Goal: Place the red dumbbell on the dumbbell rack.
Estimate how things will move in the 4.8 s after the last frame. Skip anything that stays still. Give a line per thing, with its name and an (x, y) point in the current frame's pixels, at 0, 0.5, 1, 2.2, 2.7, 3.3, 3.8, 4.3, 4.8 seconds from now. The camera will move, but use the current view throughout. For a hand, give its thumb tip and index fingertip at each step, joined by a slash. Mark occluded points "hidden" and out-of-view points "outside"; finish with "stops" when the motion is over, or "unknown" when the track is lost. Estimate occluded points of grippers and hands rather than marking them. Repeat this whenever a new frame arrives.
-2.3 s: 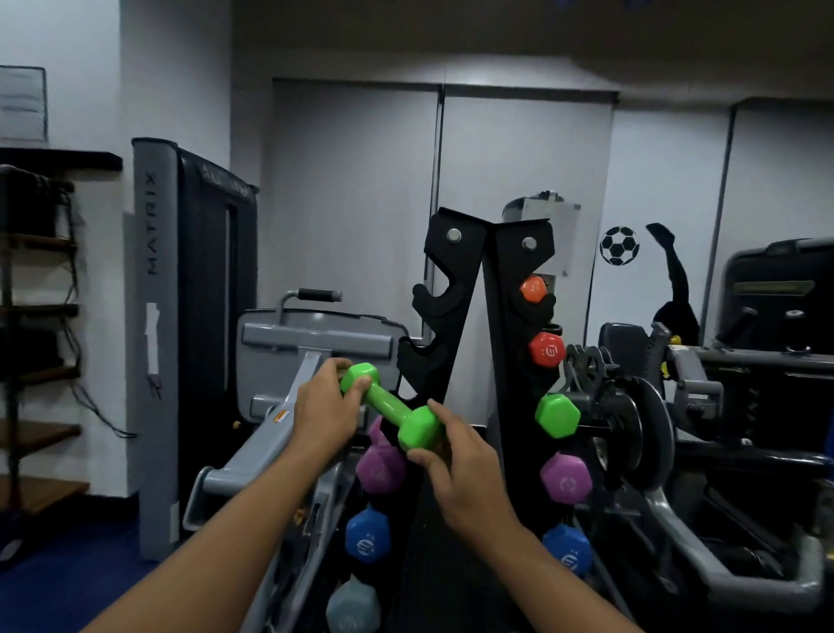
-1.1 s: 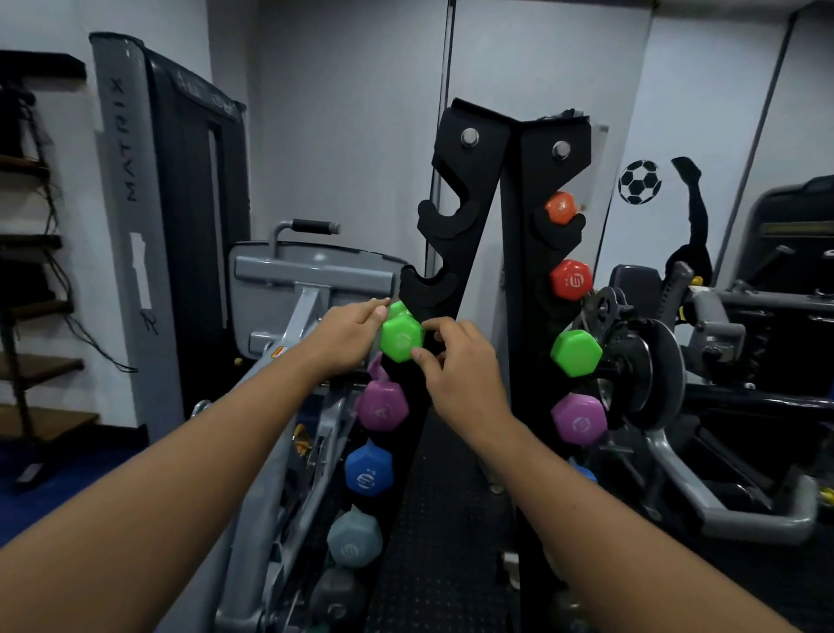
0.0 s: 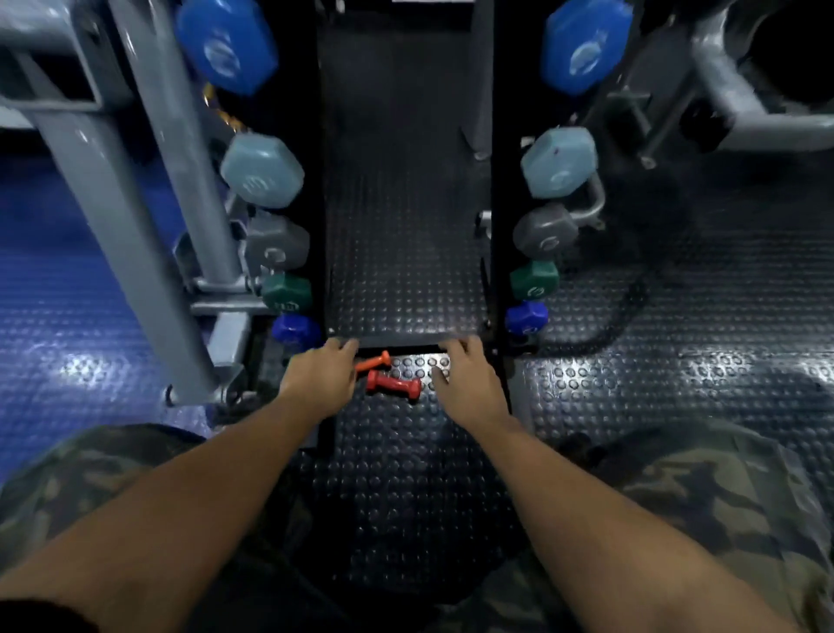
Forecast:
red dumbbell: (392, 384) (392, 384) (395, 380) (374, 321) (180, 42) hidden hidden hidden hidden
left hand: (356, 370)/(352, 342) (377, 375)/(376, 357) (384, 389)/(387, 360) (342, 329)/(347, 315) (113, 49)/outside unknown
right hand: (435, 366)/(445, 347) (421, 381)/(426, 366) (411, 391)/(415, 372) (403, 341)/(399, 299) (291, 161)/outside unknown

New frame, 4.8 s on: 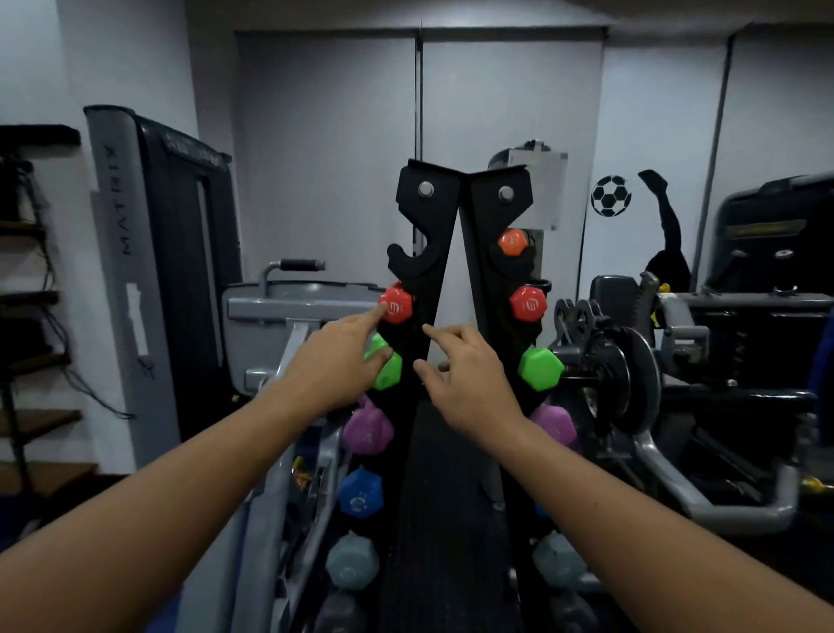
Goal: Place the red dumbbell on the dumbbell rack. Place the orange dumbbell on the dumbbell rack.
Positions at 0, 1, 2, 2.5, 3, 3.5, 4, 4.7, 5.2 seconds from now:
orange dumbbell: outside outside outside outside outside outside (461, 525) (471, 349) (435, 319)
left hand: (391, 346)/(387, 297) outside outside outside outside outside (438, 534)/(435, 524) (438, 355)/(441, 334) (396, 325)/(405, 299)
right hand: (416, 359)/(425, 322) outside outside outside outside outside (487, 531)/(486, 502) (509, 354)/(510, 326) (473, 326)/(481, 297)

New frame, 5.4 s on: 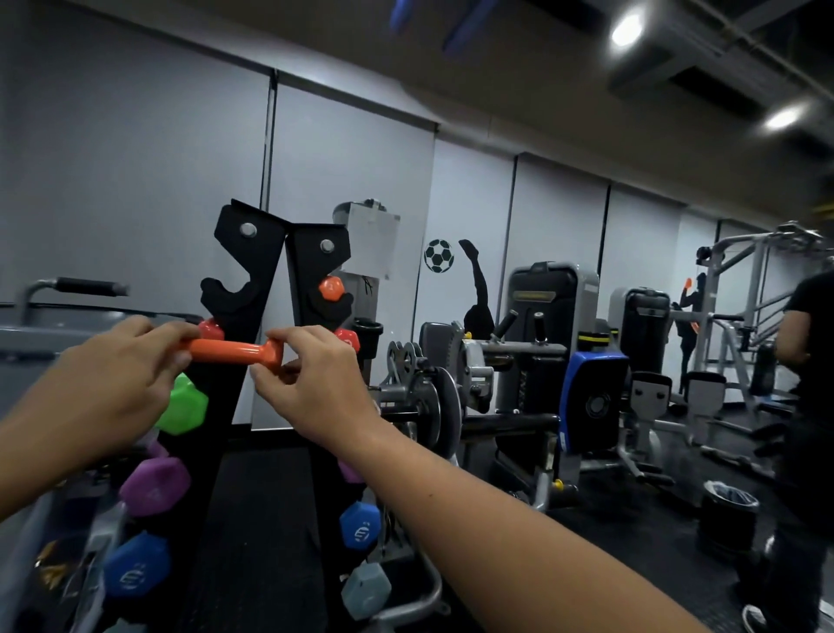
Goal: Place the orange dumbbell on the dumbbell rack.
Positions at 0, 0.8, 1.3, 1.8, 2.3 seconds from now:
orange dumbbell: (224, 351) (168, 326) (203, 264) (229, 279) (225, 281)
left hand: (181, 356)/(195, 332) (131, 316)/(147, 286) (172, 241)/(178, 237) (227, 280)/(230, 282) (223, 286)/(229, 289)
right hand: (258, 363)/(269, 329) (196, 358)/(194, 322) (211, 293)/(226, 266) (208, 286)/(220, 254) (209, 288)/(218, 255)

